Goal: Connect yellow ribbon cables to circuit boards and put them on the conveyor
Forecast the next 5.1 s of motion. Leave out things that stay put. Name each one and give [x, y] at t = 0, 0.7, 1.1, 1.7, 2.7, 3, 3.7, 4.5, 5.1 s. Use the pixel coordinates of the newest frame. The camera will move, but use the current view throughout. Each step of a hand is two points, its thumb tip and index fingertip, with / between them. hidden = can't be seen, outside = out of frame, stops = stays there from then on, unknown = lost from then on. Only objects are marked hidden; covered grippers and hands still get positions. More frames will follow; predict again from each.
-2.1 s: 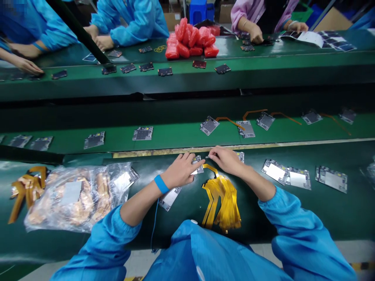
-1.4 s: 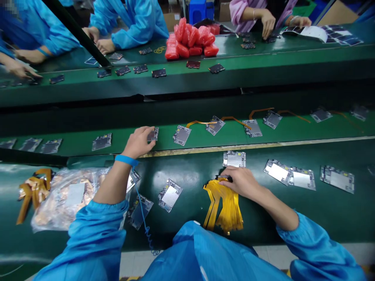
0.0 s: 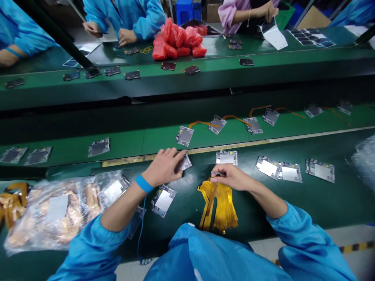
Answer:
gray circuit board: [183, 162] [189, 167] [187, 166] [188, 166] [187, 166] [187, 165] [159, 134] [166, 130] [166, 130]
gray circuit board: [98, 147] [98, 147] [98, 147] [98, 147] [98, 147] [98, 147] [98, 147] [139, 143] [181, 165]
yellow ribbon cable: [216, 186] [213, 174] [207, 172] [208, 173] [209, 178] [211, 179] [178, 121] [186, 120] [186, 120]
yellow ribbon cable: hidden hidden hidden hidden hidden hidden hidden [215, 196] [213, 179]
left hand: [179, 169]/[184, 153] [188, 174]/[192, 169] [186, 176]/[190, 169] [186, 174]/[190, 169] [187, 174]/[195, 168] [186, 174]/[194, 167] [161, 142]/[159, 133] [142, 148]/[142, 136] [184, 174]/[185, 162]
right hand: [209, 181]/[214, 180] [203, 166]/[203, 167] [199, 163]/[198, 165] [198, 163]/[198, 165] [195, 162]/[195, 164] [197, 164]/[197, 166] [214, 179]/[215, 176] [217, 179]/[217, 183] [205, 170]/[205, 171]

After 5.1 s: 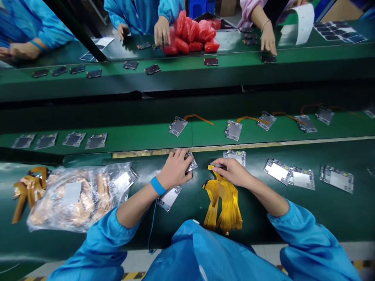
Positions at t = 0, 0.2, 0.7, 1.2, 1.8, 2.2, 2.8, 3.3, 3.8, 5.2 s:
gray circuit board: [189, 162] [191, 162] [189, 163] [188, 163] [188, 162] [188, 162] [189, 161] [185, 157] [188, 128] [188, 128]
gray circuit board: [235, 158] [235, 158] [235, 158] [235, 158] [235, 158] [235, 158] [235, 158] [235, 158] [236, 159] [197, 162]
yellow ribbon cable: [219, 178] [214, 175] [211, 172] [208, 170] [209, 171] [207, 171] [213, 174] [207, 160] [206, 116] [206, 116]
left hand: [190, 171]/[192, 160] [189, 169]/[196, 161] [188, 168]/[193, 162] [186, 170]/[190, 164] [187, 170]/[190, 164] [188, 169]/[198, 162] [187, 169]/[197, 164] [180, 162]/[186, 151] [222, 162]/[228, 151] [193, 169]/[201, 164]
right hand: [212, 169]/[211, 170] [208, 166]/[206, 165] [202, 161]/[200, 161] [201, 160]/[200, 159] [200, 160]/[199, 161] [199, 160]/[199, 160] [197, 159]/[197, 161] [221, 150]/[220, 152] [252, 162]/[252, 164] [226, 181]/[226, 184]

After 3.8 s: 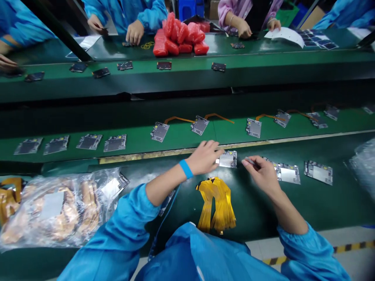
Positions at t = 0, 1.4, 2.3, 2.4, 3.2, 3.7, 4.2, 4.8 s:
gray circuit board: [227, 159] [189, 164] [188, 164] stops
yellow ribbon cable: hidden [218, 190] [210, 178] [208, 174] [208, 173] [207, 174] [211, 177] [206, 166]
left hand: [215, 163]/[220, 152] [187, 171]/[194, 166] [184, 172]/[188, 165] [185, 172]/[189, 165] [185, 172]/[191, 165] [186, 172]/[195, 165] [186, 172]/[196, 166] [180, 169]/[186, 159]
right hand: [243, 161]/[243, 163] [219, 181]/[219, 184] [201, 170]/[201, 170] [200, 165]/[200, 165] [198, 162]/[197, 163] [196, 162]/[197, 163] [196, 162]/[196, 163] [212, 154]/[212, 157]

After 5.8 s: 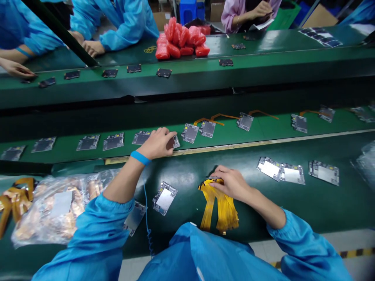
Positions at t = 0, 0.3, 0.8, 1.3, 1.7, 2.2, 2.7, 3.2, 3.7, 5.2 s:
gray circuit board: [172, 141] [186, 163] [187, 165] [187, 165] [186, 165] [186, 165] [186, 166] [187, 165] [187, 164] [218, 133]
gray circuit board: [141, 138] [141, 138] [141, 138] [141, 138] [141, 138] [141, 138] [141, 138] [141, 138] [141, 138] [190, 159]
yellow ribbon cable: [213, 189] [211, 188] [212, 180] [210, 174] [208, 173] [209, 173] [210, 174] [211, 175] [213, 175] [235, 120]
left hand: [171, 148]/[176, 134] [186, 170]/[190, 155] [187, 173]/[194, 166] [186, 172]/[191, 168] [186, 172]/[190, 167] [186, 172]/[191, 167] [187, 172]/[195, 166] [188, 172]/[196, 166] [184, 173]/[192, 163] [188, 166]/[192, 151]
right hand: [212, 183]/[210, 179] [211, 183]/[211, 182] [207, 171]/[210, 172] [201, 162]/[202, 164] [199, 160]/[199, 162] [200, 160]/[199, 162] [198, 160]/[198, 162] [196, 158]/[197, 162] [198, 159]/[198, 161] [221, 178]/[223, 181]

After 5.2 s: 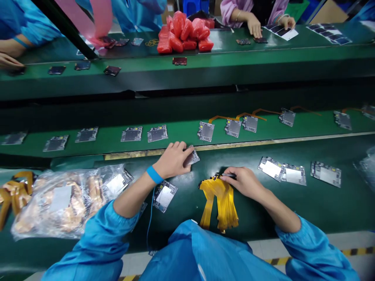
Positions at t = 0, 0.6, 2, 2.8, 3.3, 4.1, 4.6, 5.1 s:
gray circuit board: [191, 157] [191, 163] [191, 163] [192, 162] [192, 161] [207, 130] [214, 128] [214, 128]
gray circuit board: [157, 133] [157, 133] [157, 133] [157, 133] [157, 133] [185, 131] [197, 130] [194, 147]
yellow ribbon cable: [220, 186] [217, 181] [210, 174] [212, 172] [214, 175] [226, 123] [237, 120] [237, 120]
yellow ribbon cable: hidden hidden hidden hidden hidden [214, 175] [217, 176] [221, 179]
left hand: [188, 164]/[192, 149] [189, 169]/[196, 163] [190, 170]/[192, 163] [191, 169]/[200, 163] [193, 168]/[199, 164] [202, 136]/[202, 121] [192, 137]/[198, 128] [188, 155]/[195, 140]
right hand: [221, 177]/[223, 180] [215, 172]/[214, 173] [204, 160]/[202, 162] [202, 160]/[202, 162] [201, 159]/[200, 160] [231, 150]/[230, 152] [213, 173]/[215, 174] [214, 169]/[218, 172]

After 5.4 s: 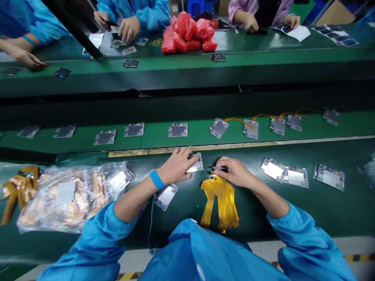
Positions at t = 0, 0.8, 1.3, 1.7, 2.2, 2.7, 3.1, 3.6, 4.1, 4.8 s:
gray circuit board: [195, 162] [196, 161] [195, 161] [195, 161] [196, 160] [196, 160] [196, 161] [189, 128] [193, 129] [193, 129]
gray circuit board: [178, 130] [178, 130] [178, 130] [178, 130] [178, 130] [178, 130] [178, 130] [178, 130] [215, 130] [195, 163]
yellow ribbon cable: [220, 180] [217, 172] [216, 171] [215, 171] [214, 172] [217, 176] [219, 172] [197, 116] [211, 117] [211, 117]
yellow ribbon cable: hidden hidden hidden hidden hidden hidden hidden [214, 176] [218, 178] [222, 179]
left hand: [190, 171]/[198, 159] [193, 168]/[196, 164] [194, 168]/[196, 165] [194, 168]/[196, 165] [195, 168]/[203, 163] [195, 167]/[203, 164] [190, 168]/[196, 161] [196, 132]/[194, 121] [208, 138]/[215, 126] [192, 172]/[198, 160]
right hand: [215, 172]/[216, 173] [207, 160]/[207, 162] [207, 159]/[207, 161] [207, 160]/[206, 161] [206, 160]/[205, 161] [204, 159]/[204, 160] [208, 155]/[208, 157] [221, 158]/[223, 159] [215, 176]/[215, 175] [215, 168]/[216, 172]

